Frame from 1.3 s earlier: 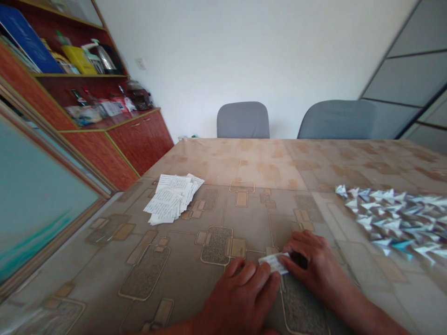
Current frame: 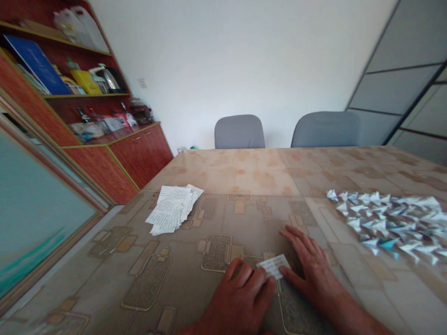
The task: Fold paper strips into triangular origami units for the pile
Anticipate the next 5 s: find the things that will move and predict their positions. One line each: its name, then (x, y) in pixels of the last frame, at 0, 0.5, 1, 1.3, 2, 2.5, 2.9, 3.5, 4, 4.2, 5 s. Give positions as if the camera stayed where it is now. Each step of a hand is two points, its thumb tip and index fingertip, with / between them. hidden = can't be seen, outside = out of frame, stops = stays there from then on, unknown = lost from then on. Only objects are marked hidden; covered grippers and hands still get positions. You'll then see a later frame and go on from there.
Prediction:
small folded printed paper: (273, 267) (274, 267) (273, 268) (275, 272) (283, 257) (279, 257) (269, 248) (277, 258) (274, 255) (277, 254) (278, 265)
left hand: (288, 334)/(272, 282) (270, 306)/(268, 284) (271, 323)/(266, 286) (273, 333)/(268, 288) (273, 264)/(264, 277) (268, 262)/(259, 276) (260, 253)/(256, 267) (269, 265)/(261, 276) (267, 261)/(258, 272) (264, 257)/(262, 263) (271, 266)/(272, 273)
right hand: (287, 262)/(280, 234) (284, 268)/(275, 237) (283, 266)/(275, 248) (284, 264)/(283, 265) (282, 265)/(282, 268) (280, 264)/(289, 273) (297, 259)/(306, 264) (284, 263)/(291, 274) (288, 258)/(289, 259) (289, 259)/(294, 268) (283, 268)/(287, 278)

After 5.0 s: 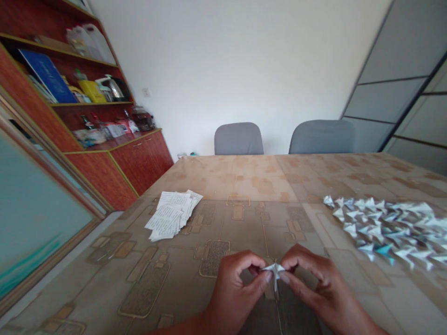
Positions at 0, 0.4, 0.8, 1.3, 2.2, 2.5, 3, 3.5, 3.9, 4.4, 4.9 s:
small folded printed paper: (275, 270) (273, 272) (271, 275) (274, 273) (277, 280) (279, 276) (274, 258) (276, 258) (279, 266) stops
left hand: (268, 271)/(270, 279) (278, 287)/(274, 282) (270, 283)/(268, 284) (276, 280)/(274, 295) (271, 276)/(273, 287) (271, 271)/(272, 281) (267, 262)/(267, 272) (265, 264)/(266, 275) (279, 292)/(283, 282) (277, 289)/(279, 283) (269, 285)/(272, 282)
right hand: (280, 273)/(284, 283) (277, 269)/(282, 283) (280, 272)/(280, 275) (278, 272)/(284, 285) (275, 268)/(281, 280) (277, 259)/(284, 278) (271, 267)/(265, 270) (276, 268)/(276, 278) (291, 272)/(294, 277) (288, 282)/(288, 300) (280, 264)/(277, 263)

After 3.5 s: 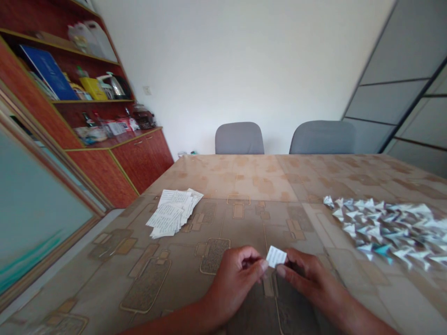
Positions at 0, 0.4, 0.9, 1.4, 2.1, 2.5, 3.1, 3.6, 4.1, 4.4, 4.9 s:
small folded printed paper: (276, 257) (279, 265) (278, 266) (278, 267) (278, 270) (279, 270) (279, 272) (279, 270) (275, 275) stops
left hand: (265, 262)/(266, 273) (279, 290)/(282, 280) (276, 287)/(278, 281) (268, 283)/(272, 280) (268, 281)/(271, 278) (269, 282)/(272, 281) (277, 287)/(270, 281) (279, 275)/(270, 281) (274, 280)/(268, 286) (275, 281)/(270, 285) (271, 279)/(269, 281)
right hand: (276, 266)/(276, 276) (290, 271)/(293, 275) (287, 280)/(288, 298) (280, 263)/(277, 262) (278, 258)/(280, 264) (285, 262)/(285, 266) (287, 274)/(285, 278) (290, 278)/(286, 276) (281, 277)/(284, 285) (281, 277)/(285, 287) (282, 276)/(284, 283)

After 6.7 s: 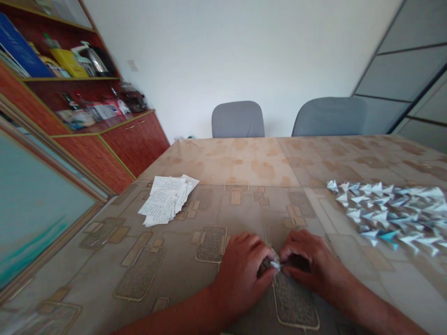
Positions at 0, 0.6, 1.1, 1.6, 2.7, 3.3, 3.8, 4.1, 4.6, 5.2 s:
small folded printed paper: (275, 264) (276, 262) (274, 262) (274, 261) (271, 268) stops
left hand: (277, 271)/(273, 264) (269, 265)/(270, 266) (269, 265)/(269, 263) (274, 279)/(274, 275) (261, 272)/(264, 273) (260, 273)/(267, 267) (258, 283)/(266, 278) (255, 285)/(267, 280) (252, 286)/(268, 285) (259, 293)/(270, 287)
right hand: (285, 264)/(284, 266) (286, 260)/(283, 266) (288, 260)/(285, 265) (289, 259)/(286, 263) (274, 264)/(274, 270) (274, 271)/(275, 276) (272, 272)/(275, 276) (273, 266)/(274, 269) (273, 265)/(275, 270) (276, 261)/(274, 260)

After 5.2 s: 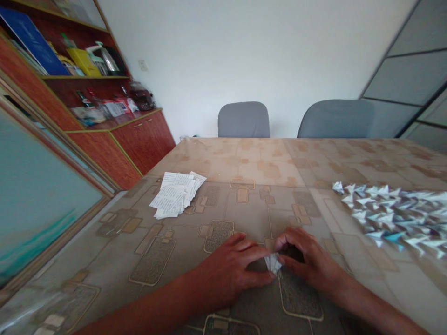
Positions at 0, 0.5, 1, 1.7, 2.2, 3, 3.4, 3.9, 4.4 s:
small folded printed paper: (274, 263) (272, 262) (276, 250) (276, 253) (275, 254) (284, 263) stops
left hand: (265, 284)/(276, 280) (267, 282)/(273, 279) (278, 258)/(275, 261) (276, 255)/(270, 270) (268, 253)/(266, 263) (279, 271)/(274, 270) (281, 275)/(276, 272) (279, 273)/(277, 277) (279, 278)/(277, 277)
right hand: (281, 256)/(279, 255) (279, 260)/(276, 256) (281, 247)/(288, 254) (277, 251)/(280, 254) (279, 253)/(280, 257) (285, 263)/(291, 271) (289, 266)/(294, 278) (291, 263)/(297, 274) (292, 266)/(293, 272)

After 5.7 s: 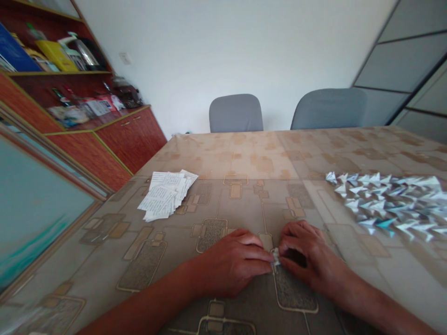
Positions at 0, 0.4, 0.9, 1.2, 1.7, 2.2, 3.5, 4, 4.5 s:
small folded printed paper: (275, 257) (275, 255) (275, 257) (277, 257) (278, 257) (279, 250) (276, 248) (272, 248) (269, 249)
left hand: (264, 271)/(276, 274) (266, 272)/(278, 269) (273, 272)/(274, 269) (273, 273)/(274, 270) (272, 273)/(272, 269) (283, 256)/(281, 266) (278, 246)/(272, 243) (275, 248)/(267, 249) (264, 243)/(263, 242)
right hand: (286, 255)/(285, 262) (286, 255)/(284, 260) (287, 255)/(284, 260) (288, 252)/(286, 253) (286, 252)/(285, 254) (285, 243)/(287, 249) (279, 246)/(280, 255) (279, 249)/(280, 260) (278, 255)/(276, 253)

